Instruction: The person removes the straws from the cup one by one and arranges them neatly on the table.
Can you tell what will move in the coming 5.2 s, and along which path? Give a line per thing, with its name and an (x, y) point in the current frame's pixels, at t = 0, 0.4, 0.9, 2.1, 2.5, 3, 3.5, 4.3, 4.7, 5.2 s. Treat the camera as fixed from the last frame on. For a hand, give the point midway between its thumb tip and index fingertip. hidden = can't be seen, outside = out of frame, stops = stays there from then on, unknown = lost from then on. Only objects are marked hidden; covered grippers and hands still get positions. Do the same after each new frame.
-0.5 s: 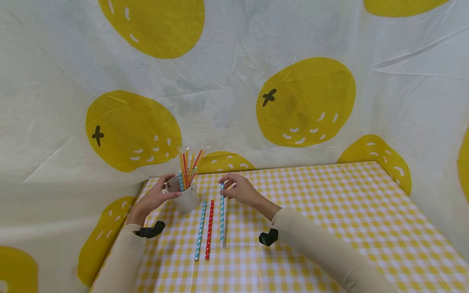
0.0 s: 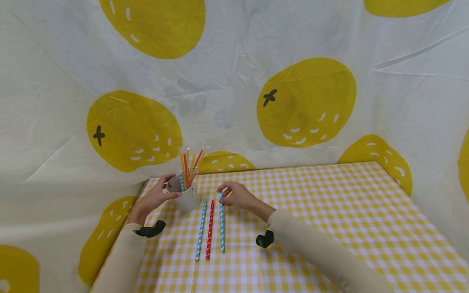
green paper straw: hidden hidden hidden hidden hidden hidden hidden (193, 177) (194, 173) (201, 168)
right hand: (222, 198) (223, 204) (223, 208) (221, 195) (211, 179) (203, 170) (200, 171) (197, 175) (201, 171) (211, 159)

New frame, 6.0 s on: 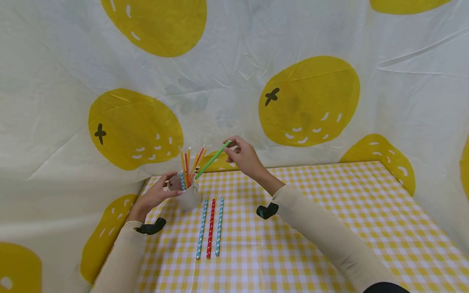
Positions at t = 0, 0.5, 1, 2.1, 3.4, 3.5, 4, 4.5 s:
green paper straw: (213, 160) (223, 169) (235, 178) (233, 205) (230, 225) stops
right hand: (227, 147) (232, 146) (233, 152) (233, 180) (231, 202) stops

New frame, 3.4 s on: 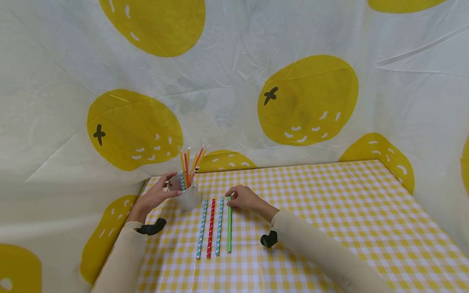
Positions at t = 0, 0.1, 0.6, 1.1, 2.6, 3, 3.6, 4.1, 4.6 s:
right hand: (230, 202) (231, 203) (231, 207) (232, 205) (209, 176) (203, 175) (200, 171) (197, 174) (201, 169)

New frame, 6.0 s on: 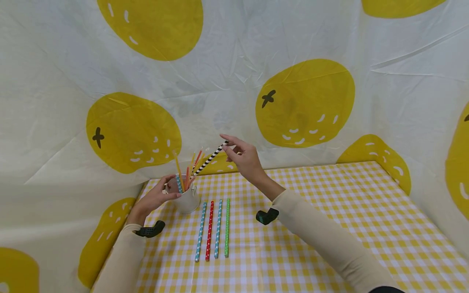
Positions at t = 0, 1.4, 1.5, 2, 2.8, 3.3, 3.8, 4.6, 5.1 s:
black-and-white striped straw: (210, 160) (241, 185) (240, 189) (241, 208) (238, 224) stops
right hand: (226, 142) (242, 164) (241, 168) (240, 186) (238, 206) (237, 207) (236, 206) (236, 202) (222, 187)

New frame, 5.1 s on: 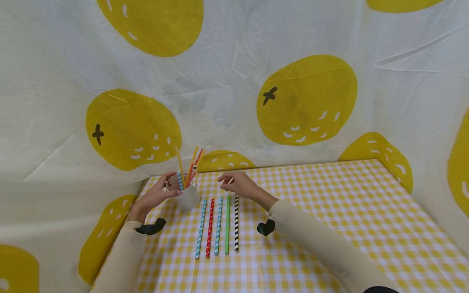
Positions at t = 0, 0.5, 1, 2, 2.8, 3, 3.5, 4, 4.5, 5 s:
black-and-white striped straw: (194, 171) (194, 171) (194, 171) (194, 171) (193, 174) (194, 173) (197, 169) (202, 163) (208, 161) (218, 159)
right hand: (223, 185) (211, 175) (203, 170) (197, 170) (196, 176) (197, 172) (203, 165) (212, 155) (219, 150) (230, 144)

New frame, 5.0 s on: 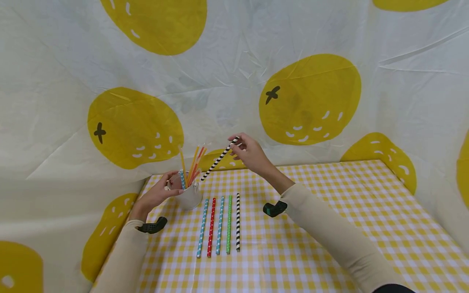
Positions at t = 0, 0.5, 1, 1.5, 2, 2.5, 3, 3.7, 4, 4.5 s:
black-and-white striped straw: (220, 159) (230, 169) (242, 177) (247, 185) (249, 200) (248, 213) (248, 220) stops
right hand: (233, 144) (240, 147) (245, 149) (248, 163) (249, 178) (248, 191) (248, 200) (247, 202) (248, 203) (247, 197)

